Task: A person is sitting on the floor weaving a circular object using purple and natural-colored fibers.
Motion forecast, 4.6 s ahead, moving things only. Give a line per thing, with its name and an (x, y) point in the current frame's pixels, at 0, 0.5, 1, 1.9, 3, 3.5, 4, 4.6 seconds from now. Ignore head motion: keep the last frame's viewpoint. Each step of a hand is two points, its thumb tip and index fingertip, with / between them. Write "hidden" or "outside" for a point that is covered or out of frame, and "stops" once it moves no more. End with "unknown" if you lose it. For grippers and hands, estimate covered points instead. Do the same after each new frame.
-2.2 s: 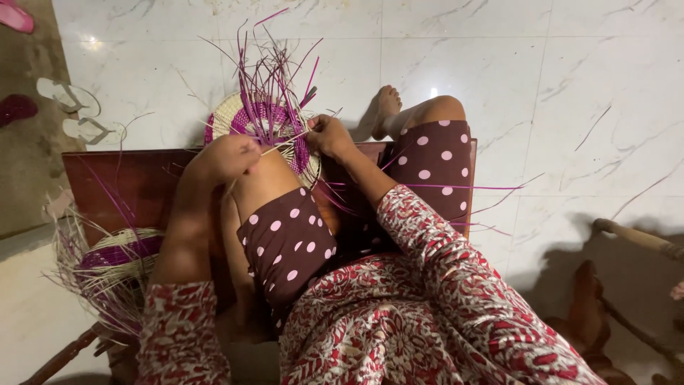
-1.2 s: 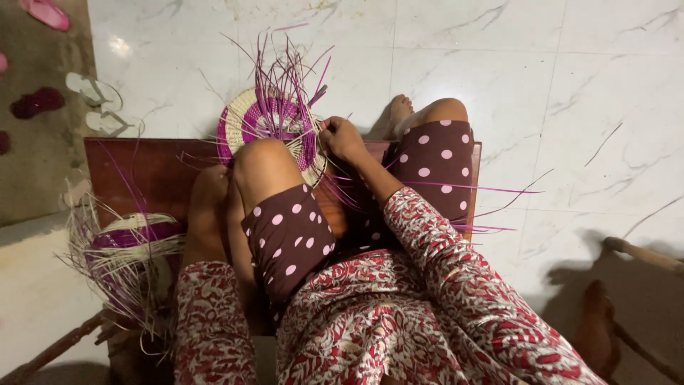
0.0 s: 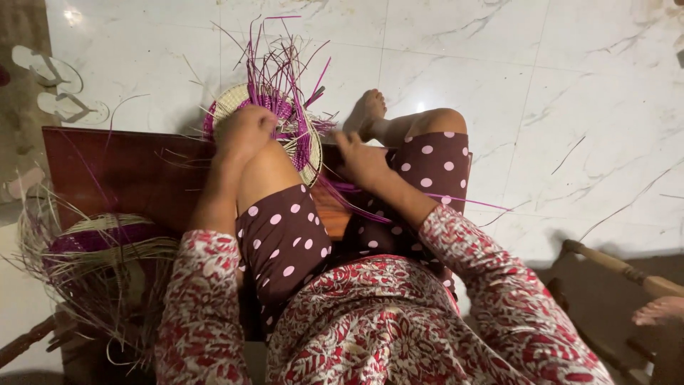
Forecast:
bunch of long purple and cream fibers: (342, 187) (350, 53) (309, 83) (318, 91) (314, 87) (319, 91) (314, 97) (307, 95)
left hand: (276, 120)/(276, 121) (293, 129)/(296, 132) (300, 142)/(292, 128) (297, 138)/(294, 133) (295, 140)/(279, 127) (300, 144)/(278, 114) (297, 134)/(280, 117) (294, 134)/(282, 117)
right hand: (339, 171)/(338, 141) (333, 66)/(322, 54) (295, 115)/(306, 117) (303, 128)/(313, 131) (304, 127)/(314, 124) (306, 122)/(312, 121) (306, 144)/(313, 140) (309, 129)/(315, 125)

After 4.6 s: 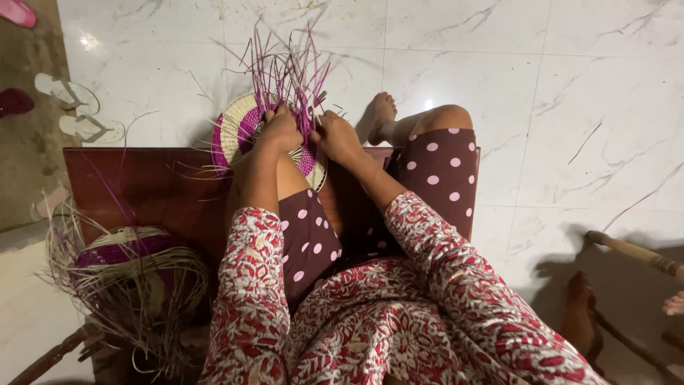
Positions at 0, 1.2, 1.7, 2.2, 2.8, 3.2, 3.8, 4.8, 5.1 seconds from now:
bunch of long purple and cream fibers: (306, 102) (306, 101) (307, 102) (305, 102) (307, 106) (307, 106) (308, 109) (308, 111) (310, 115)
right hand: (311, 134)/(317, 131) (312, 128)/(318, 130) (313, 124)/(320, 122) (318, 122)/(322, 126) (327, 124)/(328, 127) (325, 119)/(326, 119) (317, 144)/(319, 134) (324, 130)/(329, 130) (320, 139)/(323, 139)

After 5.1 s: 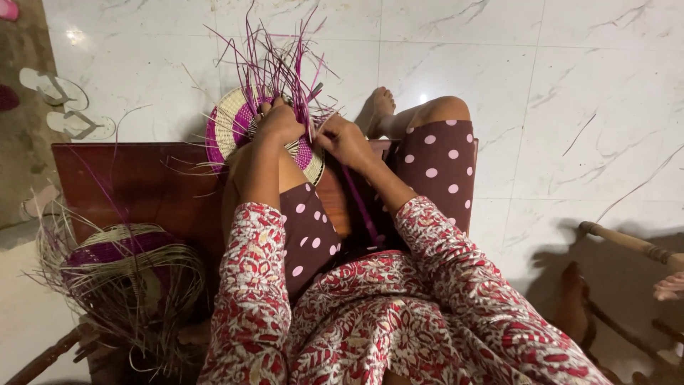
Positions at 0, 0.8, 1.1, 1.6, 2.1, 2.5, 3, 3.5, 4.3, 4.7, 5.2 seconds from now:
bunch of long purple and cream fibers: (305, 109) (300, 103) (307, 109) (308, 115) (311, 137) (329, 178) (367, 202) (354, 205) stops
left hand: (299, 129)/(290, 121) (293, 127)/(284, 112) (314, 120)/(294, 120) (301, 98)/(289, 115) (248, 62)/(264, 57) (233, 21)/(224, 24) (268, 59)/(270, 53) (310, 144)/(321, 132) (334, 81)/(345, 70) (304, 130)/(310, 131) (305, 132)/(298, 138)
right hand: (315, 134)/(319, 133) (314, 115)/(319, 115) (315, 124)/(319, 127) (309, 145)/(312, 143) (337, 185)/(341, 187) (341, 194)/(343, 198) (405, 217)/(392, 214) (409, 180)/(376, 195) (313, 129)/(315, 132) (313, 130)/(312, 134) (310, 132)/(307, 136)

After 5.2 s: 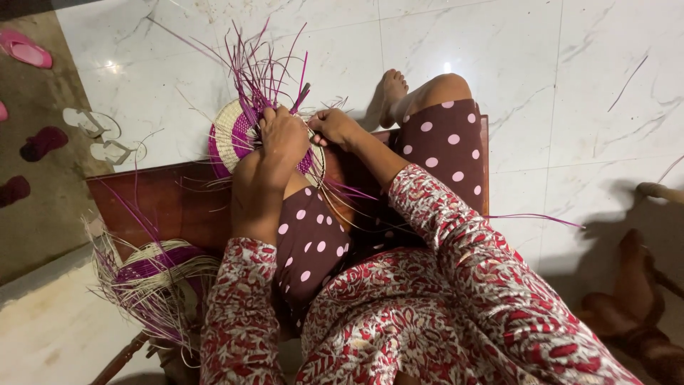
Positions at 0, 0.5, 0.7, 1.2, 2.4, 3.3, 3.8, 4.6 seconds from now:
left hand: (302, 124)/(297, 131) (304, 128)/(298, 131) (307, 127)/(304, 130) (315, 123)/(302, 131) (317, 101)/(314, 103) (321, 97)/(324, 89) (300, 124)/(298, 128) (299, 122)/(292, 125)

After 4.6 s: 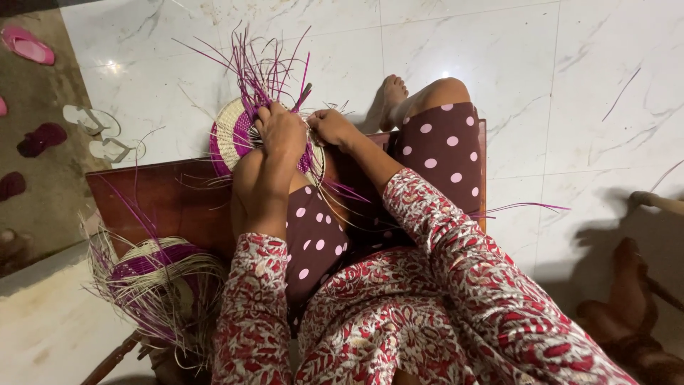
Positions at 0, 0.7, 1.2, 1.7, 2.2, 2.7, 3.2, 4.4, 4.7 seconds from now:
left hand: (303, 123)/(296, 126) (271, 114)/(266, 118) (287, 137)/(293, 134) (278, 130)/(280, 132) (290, 127)/(290, 130) (292, 126)/(289, 132) (266, 137)/(268, 143) (277, 139)/(280, 138) (278, 139)/(276, 138)
right hand: (310, 121)/(308, 129) (305, 135)/(305, 125) (304, 131)/(306, 125) (296, 130)/(302, 128) (298, 133)/(305, 128) (298, 132)/(309, 118) (307, 119)/(309, 117) (303, 128)/(300, 124) (301, 128)/(302, 122)

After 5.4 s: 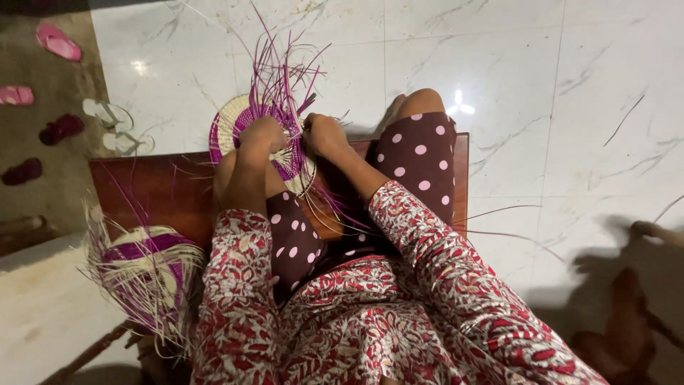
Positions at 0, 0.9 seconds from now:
left hand: (283, 146)/(276, 143) (196, 163)/(200, 170)

